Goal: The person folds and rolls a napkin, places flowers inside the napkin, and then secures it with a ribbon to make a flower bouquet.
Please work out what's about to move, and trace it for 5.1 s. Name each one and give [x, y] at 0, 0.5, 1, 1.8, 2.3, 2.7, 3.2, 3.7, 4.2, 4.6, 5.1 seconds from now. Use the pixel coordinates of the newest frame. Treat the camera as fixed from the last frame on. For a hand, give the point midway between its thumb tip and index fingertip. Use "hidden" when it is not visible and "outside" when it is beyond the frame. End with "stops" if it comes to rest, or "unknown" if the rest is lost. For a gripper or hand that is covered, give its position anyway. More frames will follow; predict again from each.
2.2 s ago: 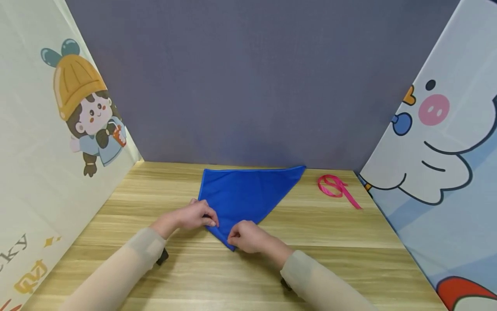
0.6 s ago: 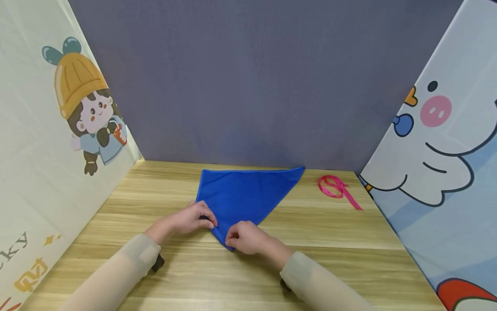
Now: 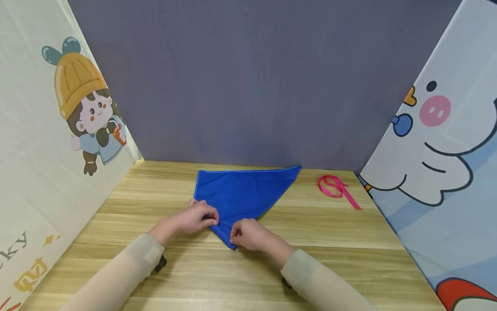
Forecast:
left hand: [217, 226] [218, 228] [215, 234] [215, 235] [217, 237] [216, 233] [217, 233] [217, 233] [218, 234] [217, 231] [221, 230]
right hand: [233, 245] [231, 246] [230, 244] [232, 253] [230, 255] [233, 249] [238, 249] [235, 255] [237, 247] [239, 247] [243, 248]

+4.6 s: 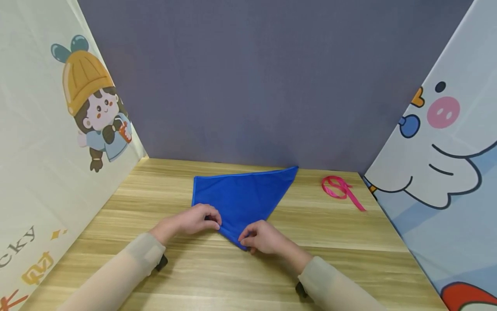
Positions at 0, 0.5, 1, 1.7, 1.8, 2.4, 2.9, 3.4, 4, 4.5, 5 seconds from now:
left hand: [220, 229] [224, 229] [227, 235] [231, 240] [227, 239] [226, 235] [226, 230] [226, 235] [229, 237] stops
right hand: [242, 246] [246, 246] [245, 246] [240, 252] [240, 252] [244, 247] [250, 244] [249, 245] [245, 246] [249, 249] [253, 246]

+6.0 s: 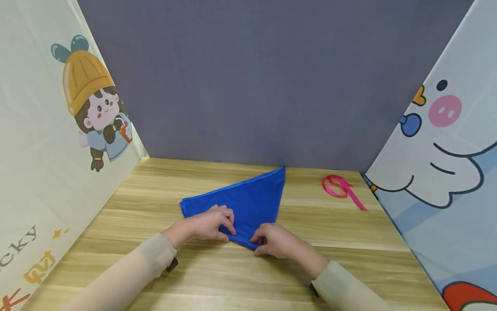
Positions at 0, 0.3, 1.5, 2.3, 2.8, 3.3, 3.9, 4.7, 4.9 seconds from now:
left hand: [234, 242] [232, 240] [229, 237] [236, 243] [236, 241] [239, 243] [239, 243] [241, 237] [242, 233]
right hand: [255, 252] [258, 247] [261, 247] [272, 245] [272, 240] [268, 241] [258, 241] [262, 238] [261, 235]

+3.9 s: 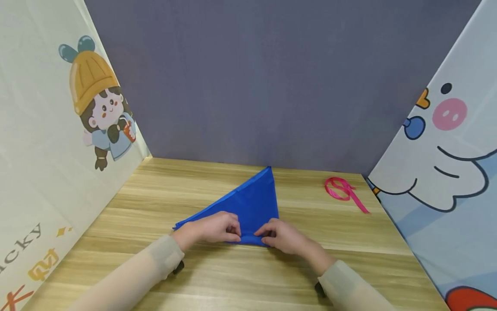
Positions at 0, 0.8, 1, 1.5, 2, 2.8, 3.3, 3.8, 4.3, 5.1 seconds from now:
left hand: [241, 243] [243, 238] [244, 234] [243, 238] [244, 241] [246, 238] [247, 237] [246, 241] [245, 238] [246, 235]

